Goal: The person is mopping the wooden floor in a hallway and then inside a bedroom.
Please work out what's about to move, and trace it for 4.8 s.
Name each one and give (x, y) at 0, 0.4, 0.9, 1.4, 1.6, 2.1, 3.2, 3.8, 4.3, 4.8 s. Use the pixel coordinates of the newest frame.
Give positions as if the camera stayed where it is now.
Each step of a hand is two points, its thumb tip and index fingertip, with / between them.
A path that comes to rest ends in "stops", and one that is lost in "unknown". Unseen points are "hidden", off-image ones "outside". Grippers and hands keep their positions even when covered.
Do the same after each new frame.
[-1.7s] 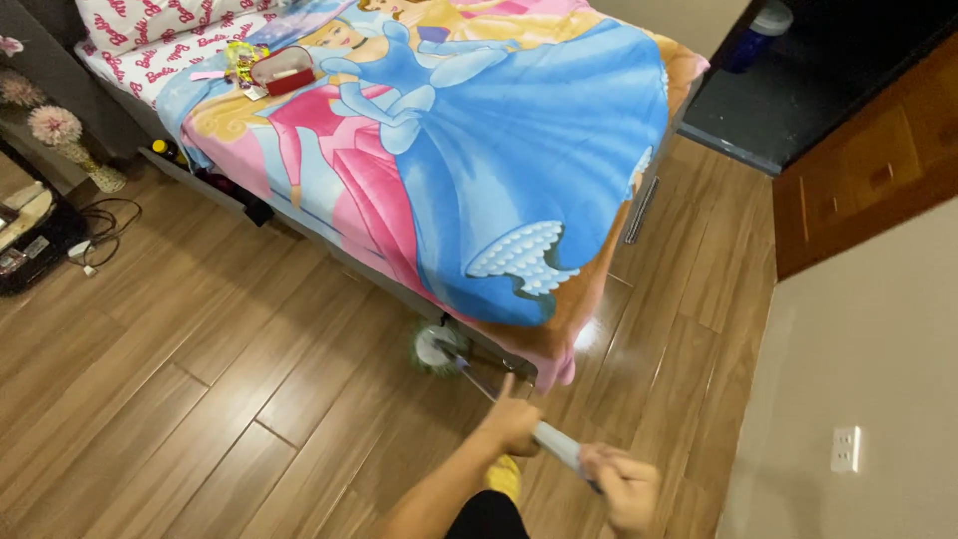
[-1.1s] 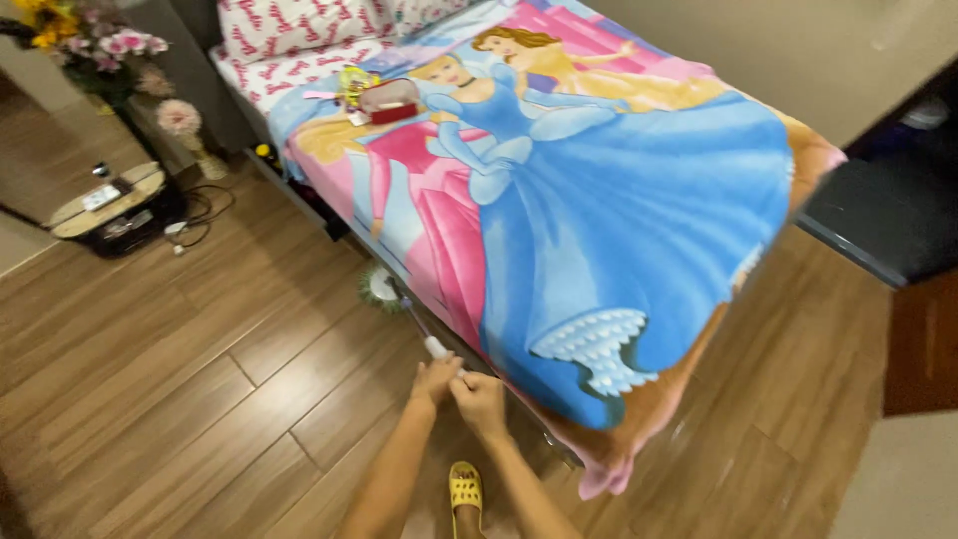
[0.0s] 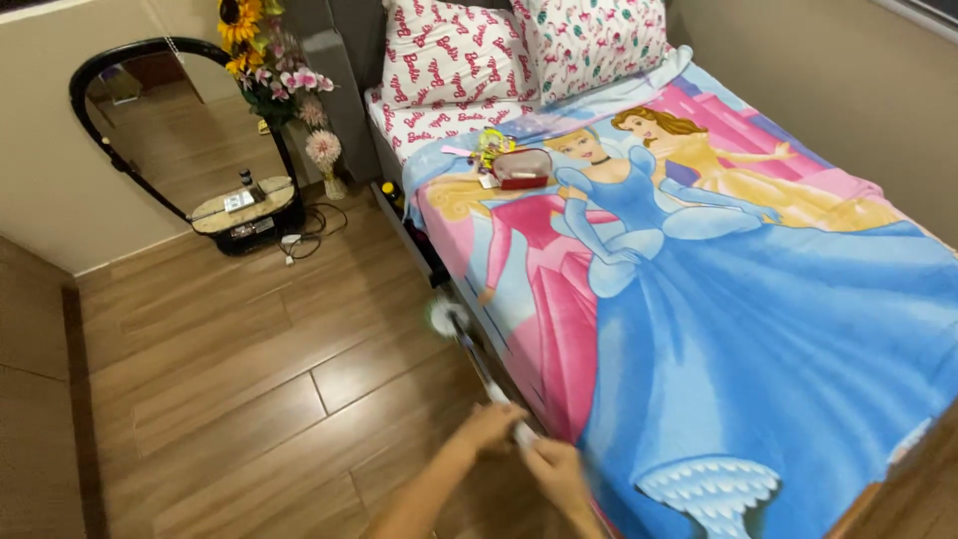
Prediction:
spin mop with round green head: (482, 371) (459, 343) (371, 208) (329, 130) (327, 142) (353, 195) (325, 230) (393, 316) (328, 225) (333, 212)
left hand: (513, 446)/(526, 414) (501, 405)/(509, 386) (376, 305)/(379, 267) (336, 252)/(326, 230) (333, 245)/(328, 224) (384, 243)/(387, 220) (353, 287)/(363, 279) (411, 388)/(426, 380) (343, 284)/(356, 273) (350, 282)/(362, 268)
right hand: (527, 448)/(535, 463) (527, 405)/(524, 412) (401, 239)/(405, 249) (340, 154)/(346, 167) (328, 172)/(345, 188) (385, 209)/(385, 233) (319, 265)/(327, 280) (393, 371)/(363, 385) (323, 251)/(310, 261) (340, 237)/(328, 255)

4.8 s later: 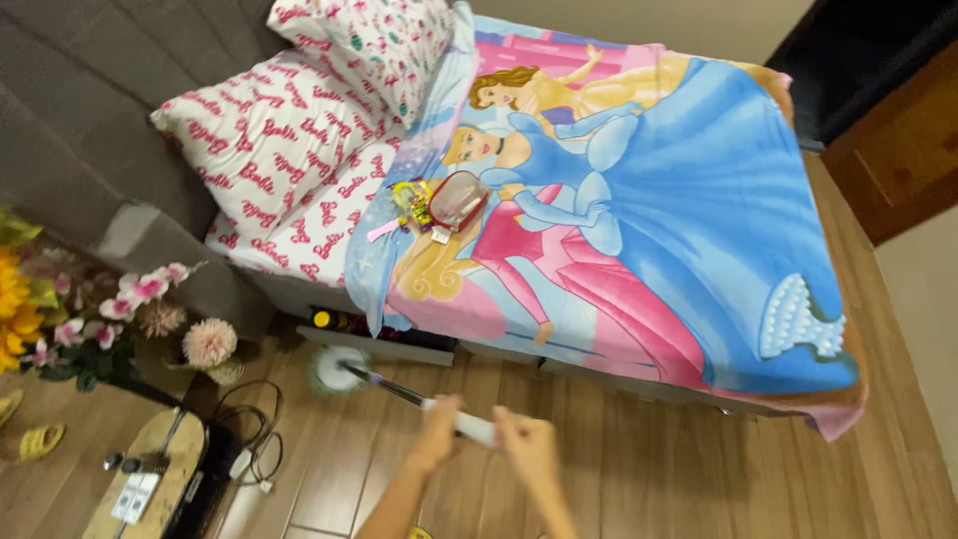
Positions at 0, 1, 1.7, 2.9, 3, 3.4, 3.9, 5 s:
spin mop with round green head: (404, 394) (357, 372) (378, 351) (304, 488) outside outside (279, 440) outside
left hand: (465, 435)/(460, 413) (406, 406)/(408, 394) (445, 369)/(434, 348) (383, 433)/(368, 428) (372, 479)/(353, 474) outside (359, 412)/(345, 400) outside
right hand: (500, 411)/(496, 438) (426, 400)/(430, 420) (451, 315)/(465, 343) (359, 362)/(381, 381) (337, 431)/(349, 444) outside (315, 410)/(340, 418) outside

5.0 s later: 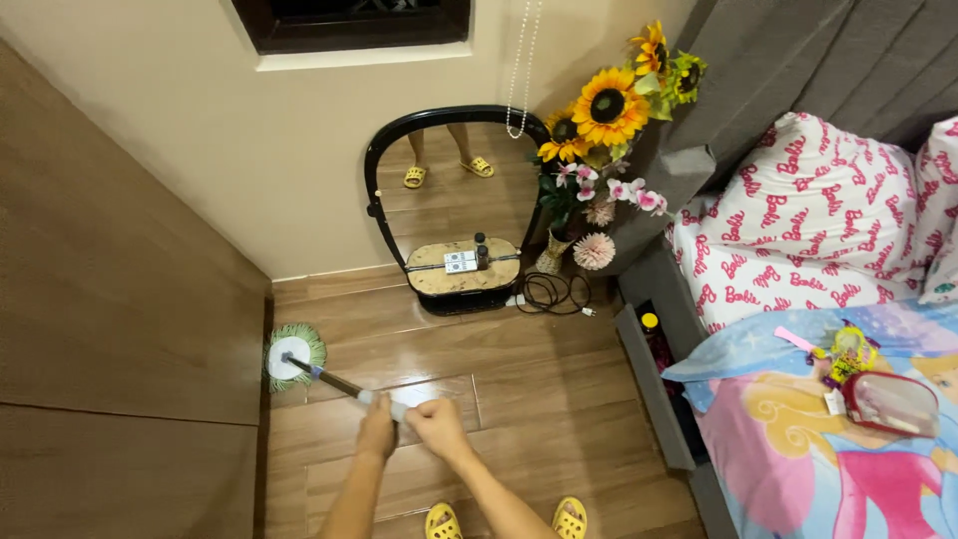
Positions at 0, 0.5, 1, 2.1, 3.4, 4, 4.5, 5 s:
spin mop with round green head: (344, 386) (507, 364) (422, 323) (336, 245) (327, 271) (296, 287) (242, 315) (321, 396)
left hand: (394, 408)/(391, 392) (571, 386)/(566, 380) (473, 351)/(474, 342) (389, 288)/(388, 278) (397, 311)/(397, 294) (350, 324)/(356, 312) (308, 330)/(307, 318) (394, 408)/(386, 388)
right hand: (411, 411)/(414, 427) (616, 372)/(610, 397) (516, 326)/(513, 346) (375, 245)/(371, 265) (387, 279)/(383, 286) (336, 296)/(336, 307) (280, 282)/(292, 303) (399, 377)/(408, 392)

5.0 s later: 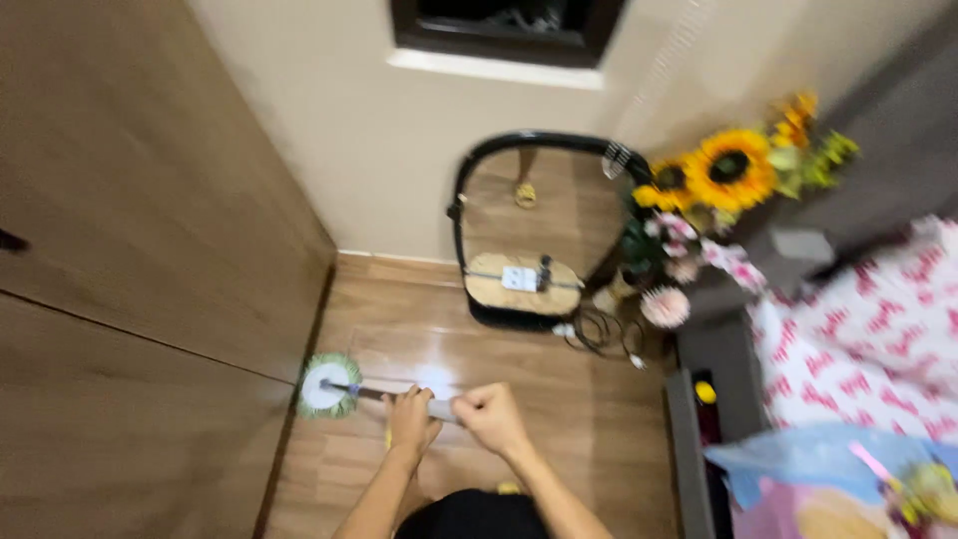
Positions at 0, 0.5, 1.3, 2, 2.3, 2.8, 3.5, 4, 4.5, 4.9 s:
spin mop with round green head: (374, 394) (640, 445) (354, 483) outside (414, 530) (397, 513) outside outside (401, 519) outside
left hand: (436, 421)/(432, 398) (679, 486)/(679, 473) (406, 501)/(407, 488) outside outside outside/(448, 523) outside outside (442, 530)/(446, 520) outside
right hand: (457, 401)/(462, 418) (788, 497)/(772, 524) (437, 521)/outside outside outside outside outside outside outside outside

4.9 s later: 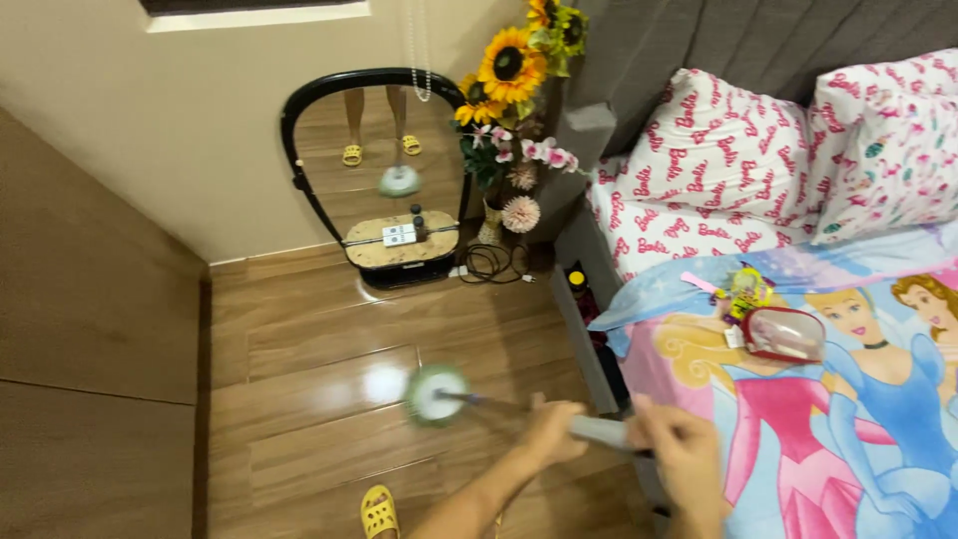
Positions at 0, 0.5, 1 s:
spin mop with round green head: (515, 410) (568, 412) (298, 485)
left hand: (583, 442)/(581, 424) (620, 438)/(617, 432) (363, 480)/(367, 453)
right hand: (645, 406)/(636, 430) (702, 407)/(679, 440) (360, 462)/(361, 495)

